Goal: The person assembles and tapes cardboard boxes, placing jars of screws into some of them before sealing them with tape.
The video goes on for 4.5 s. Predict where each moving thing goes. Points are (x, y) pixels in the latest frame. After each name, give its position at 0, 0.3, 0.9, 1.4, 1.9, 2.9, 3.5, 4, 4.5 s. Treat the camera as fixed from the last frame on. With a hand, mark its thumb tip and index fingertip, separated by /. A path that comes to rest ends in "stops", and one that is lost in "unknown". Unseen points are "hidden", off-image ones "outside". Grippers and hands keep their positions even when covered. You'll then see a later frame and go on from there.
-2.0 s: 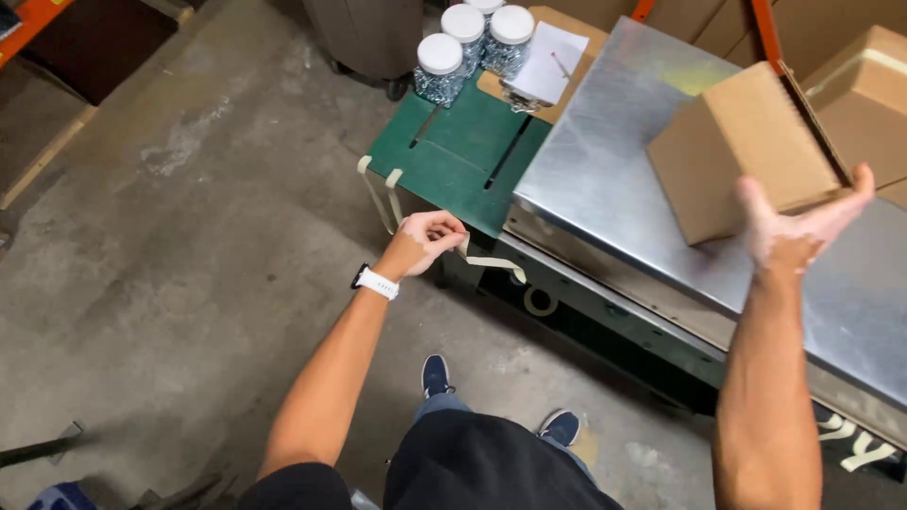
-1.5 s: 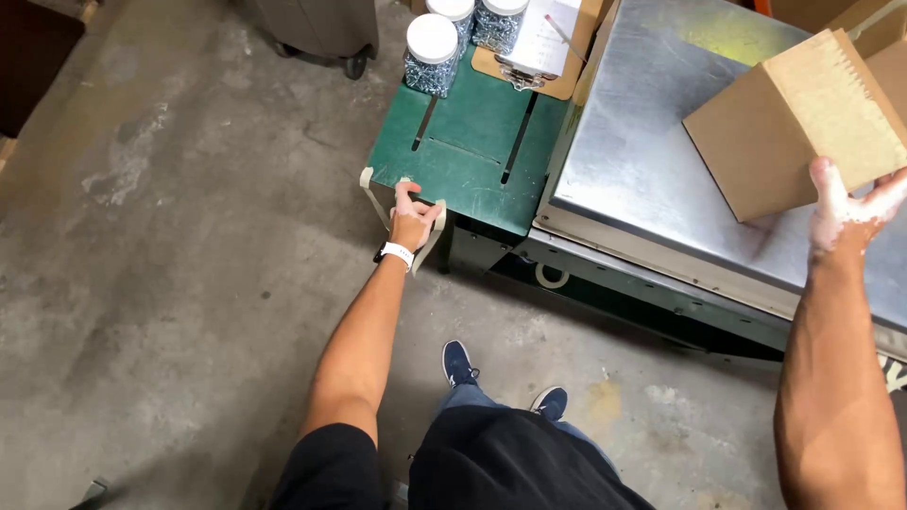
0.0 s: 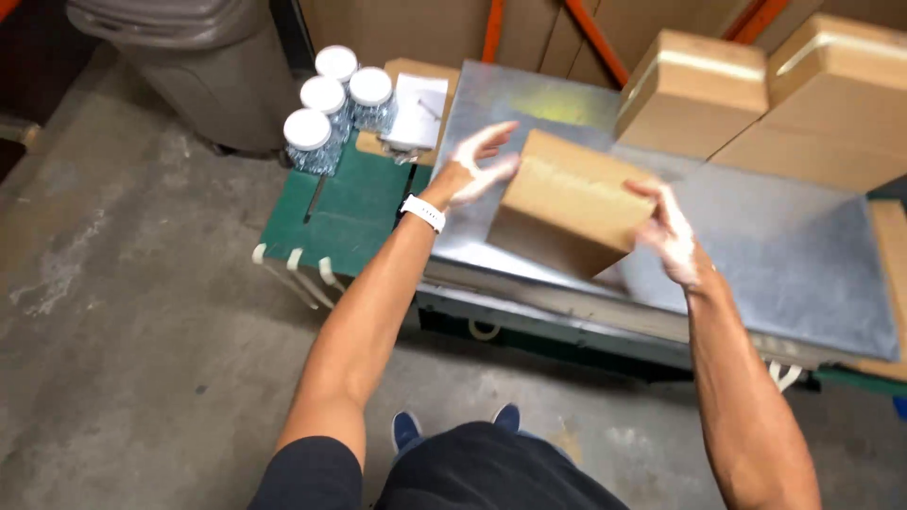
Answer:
white-lidded jar of screws: hidden (595, 202) (595, 202) (595, 202) (595, 202) (608, 168) (373, 116) (358, 150) (359, 144)
left hand: (505, 156)/(503, 133) (527, 160)/(529, 140) (584, 173)/(528, 134) (510, 166)/(524, 125) (520, 167)/(529, 150) (561, 202)/(601, 128) (369, 148)/(386, 84) (360, 174)/(377, 133) (428, 182)/(437, 115)
right hand: (626, 237)/(638, 182) (612, 223)/(627, 178) (593, 273)/(646, 207) (582, 274)/(605, 157) (595, 274)/(614, 158) (593, 262)/(620, 159) (579, 264)/(621, 162) (582, 265)/(629, 174) (588, 265)/(638, 173)

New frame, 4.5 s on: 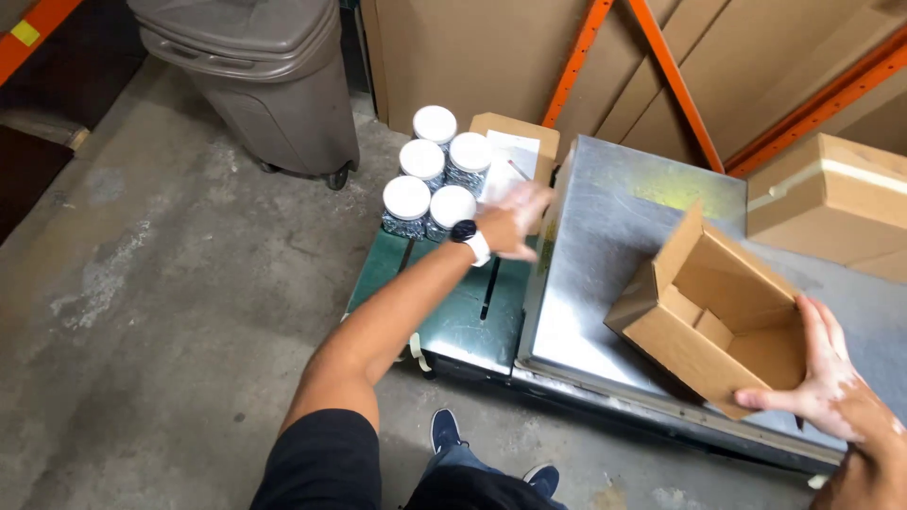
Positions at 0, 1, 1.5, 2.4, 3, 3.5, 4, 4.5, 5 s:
small cardboard box: (711, 315) (753, 312) (761, 307) (744, 303) (750, 302) (762, 311) (747, 330) (719, 280) (720, 256)
strip of masking tape: hidden hidden (749, 296) (745, 285) (749, 289) (740, 286) (737, 301) (747, 259) outside
left hand: (527, 257)/(545, 188) (707, 328)/(666, 277) (698, 319)/(679, 313) (670, 303)/(662, 302) (671, 300)/(662, 296) (648, 281)/(645, 279) (659, 257)/(649, 249) (705, 197)/(704, 192) (857, 457)/(892, 466)
right hand: (741, 398)/(800, 296) (784, 391)/(814, 333) (843, 306)/(814, 315) (832, 289)/(831, 251) (836, 292)/(835, 253) (849, 315)/(846, 267) (728, 418)/(850, 331) (674, 355)/(803, 312) (669, 322)/(797, 295)

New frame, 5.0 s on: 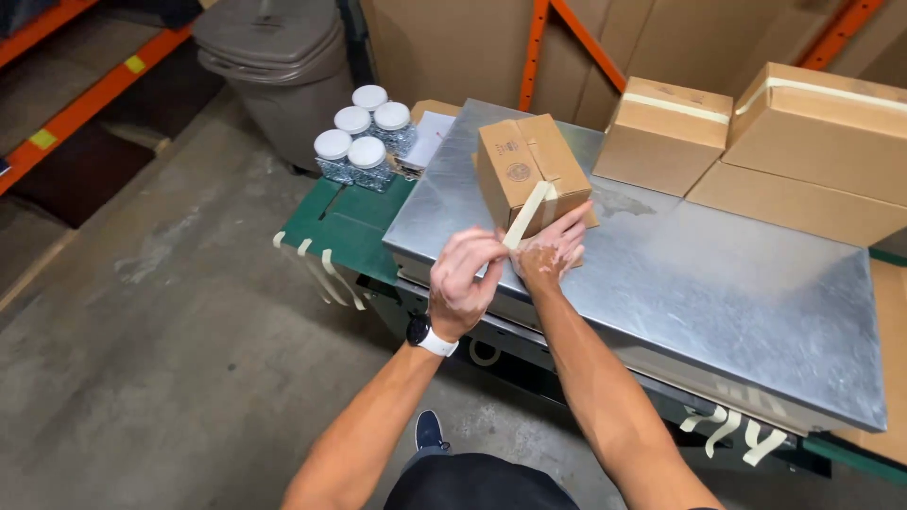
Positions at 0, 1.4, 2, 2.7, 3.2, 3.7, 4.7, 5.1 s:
small cardboard box: (531, 173) (535, 168) (552, 184) (556, 187) (520, 219) (565, 212) (534, 251) (506, 237)
strip of masking tape: (527, 213) (335, 319) (340, 277) (347, 277) hidden hidden hidden (368, 272)
left hand: (500, 249)/(510, 245) (347, 283)/(356, 270) (365, 269)/(363, 270) (375, 273)/(372, 231) (446, 157)/(435, 156) (549, 212)/(520, 166) (501, 205)/(483, 192) (477, 171)/(497, 186)
right hand: (508, 239)/(589, 202) (508, 234)/(598, 207) (518, 247)/(597, 231) (521, 249)/(598, 231) (518, 287)/(578, 232) (590, 204)/(647, 190) (597, 283)/(623, 256) (553, 210)/(604, 194)

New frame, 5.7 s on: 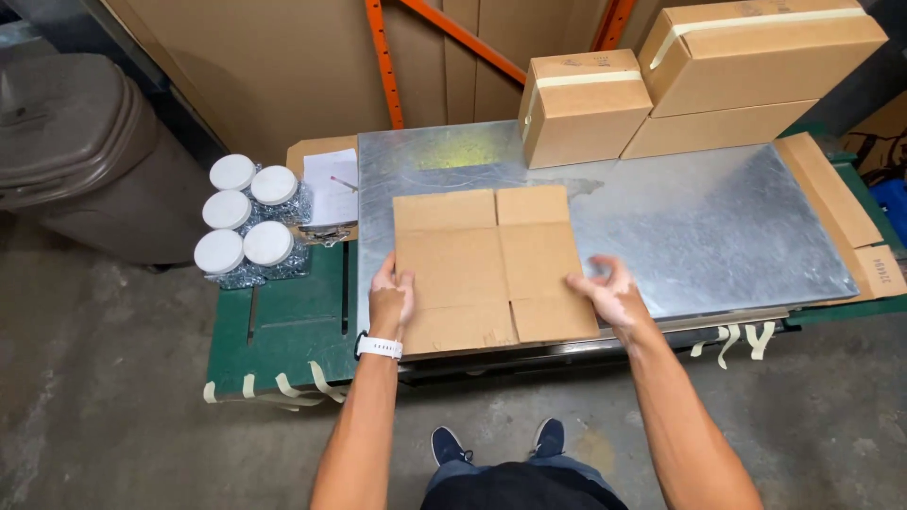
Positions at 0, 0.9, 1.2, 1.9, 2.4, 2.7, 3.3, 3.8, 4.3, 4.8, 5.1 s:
small cardboard box: (492, 269) (891, 178) (818, 221) (850, 213) stops
long cardboard box: (758, 57) (758, 57) (758, 57) (758, 57) (741, 60) (794, 57) (676, 192) (665, 197) (649, 203) (653, 196) (651, 207)
left hand: (411, 271)/(400, 256) (613, 259)/(601, 260) (624, 257)/(616, 262) (608, 233)/(593, 235) (663, 40)/(616, 37) (715, 54)/(663, 38) (602, 192)/(562, 166) (590, 190)/(551, 166) (574, 169)/(559, 179) (569, 160)/(572, 172) (555, 206)/(542, 184)
right hand: (565, 276)/(606, 248) (886, 248)/(897, 239) (809, 271)/(808, 281) (815, 223)/(823, 242) (876, 11)/(865, 4) outside (771, 164)/(779, 147) (779, 163)/(749, 164) (775, 161)/(713, 175) (775, 144)/(703, 167) (778, 166)/(726, 177)

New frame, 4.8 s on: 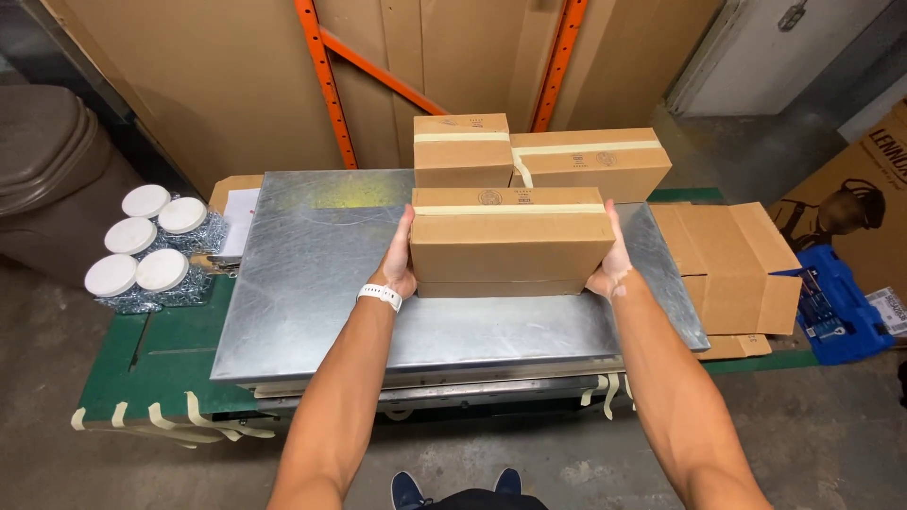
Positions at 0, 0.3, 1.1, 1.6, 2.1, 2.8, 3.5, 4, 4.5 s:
long cardboard box: (510, 239) (516, 250) (479, 329) (448, 320) (445, 306) (422, 272) (429, 274) (440, 263) (466, 260)
long strip of masking tape: (522, 169) (522, 169) (522, 169) (522, 169) (525, 265) (534, 241) (524, 224) (310, 194) (246, 402)
left hand: (416, 201)/(440, 214) (414, 244)/(416, 224) (397, 359)/(369, 300) (336, 335)/(367, 322) (542, 232)/(504, 242) (556, 187)/(550, 194) (545, 145)/(541, 161) (317, 180)/(328, 152) (252, 345)/(264, 312)
right hand: (607, 198)/(562, 216) (621, 218)/(591, 227) (575, 334)/(578, 313) (533, 366)/(560, 388) (521, 352)/(526, 325) (483, 350)/(522, 284) (475, 348)/(522, 286) (484, 349)/(525, 282) (296, 298)/(295, 320)

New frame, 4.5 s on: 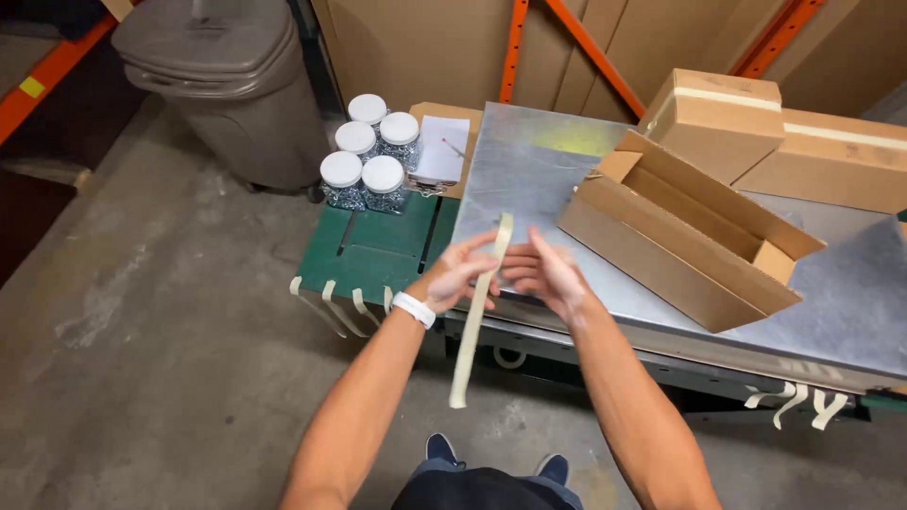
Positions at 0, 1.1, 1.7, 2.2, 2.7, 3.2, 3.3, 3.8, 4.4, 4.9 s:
long cardboard box: (687, 234) (687, 234) (687, 234) (687, 234) (687, 234) (687, 234) (687, 234) (667, 227) (641, 248) (619, 245)
long strip of masking tape: (478, 309) (458, 305) (434, 341) (417, 330) (409, 326) (411, 325) (411, 325) hidden hidden hidden
left hand: (498, 260)/(503, 233) (452, 259)/(449, 247) (428, 313)/(430, 307) (419, 310)/(423, 306) (413, 302)/(404, 269) (408, 281)/(397, 251) (408, 254)/(398, 239) (610, 171)/(579, 158) (558, 203)/(541, 193) (539, 215)/(532, 221)
right hand: (538, 226)/(521, 247) (445, 262)/(442, 270) (431, 340)/(434, 341) (446, 361)/(452, 363) (451, 372)/(455, 381) (486, 362)/(486, 373) (509, 351)/(502, 359) (787, 270)/(802, 281) (790, 274)/(794, 260) (760, 275)/(752, 275)

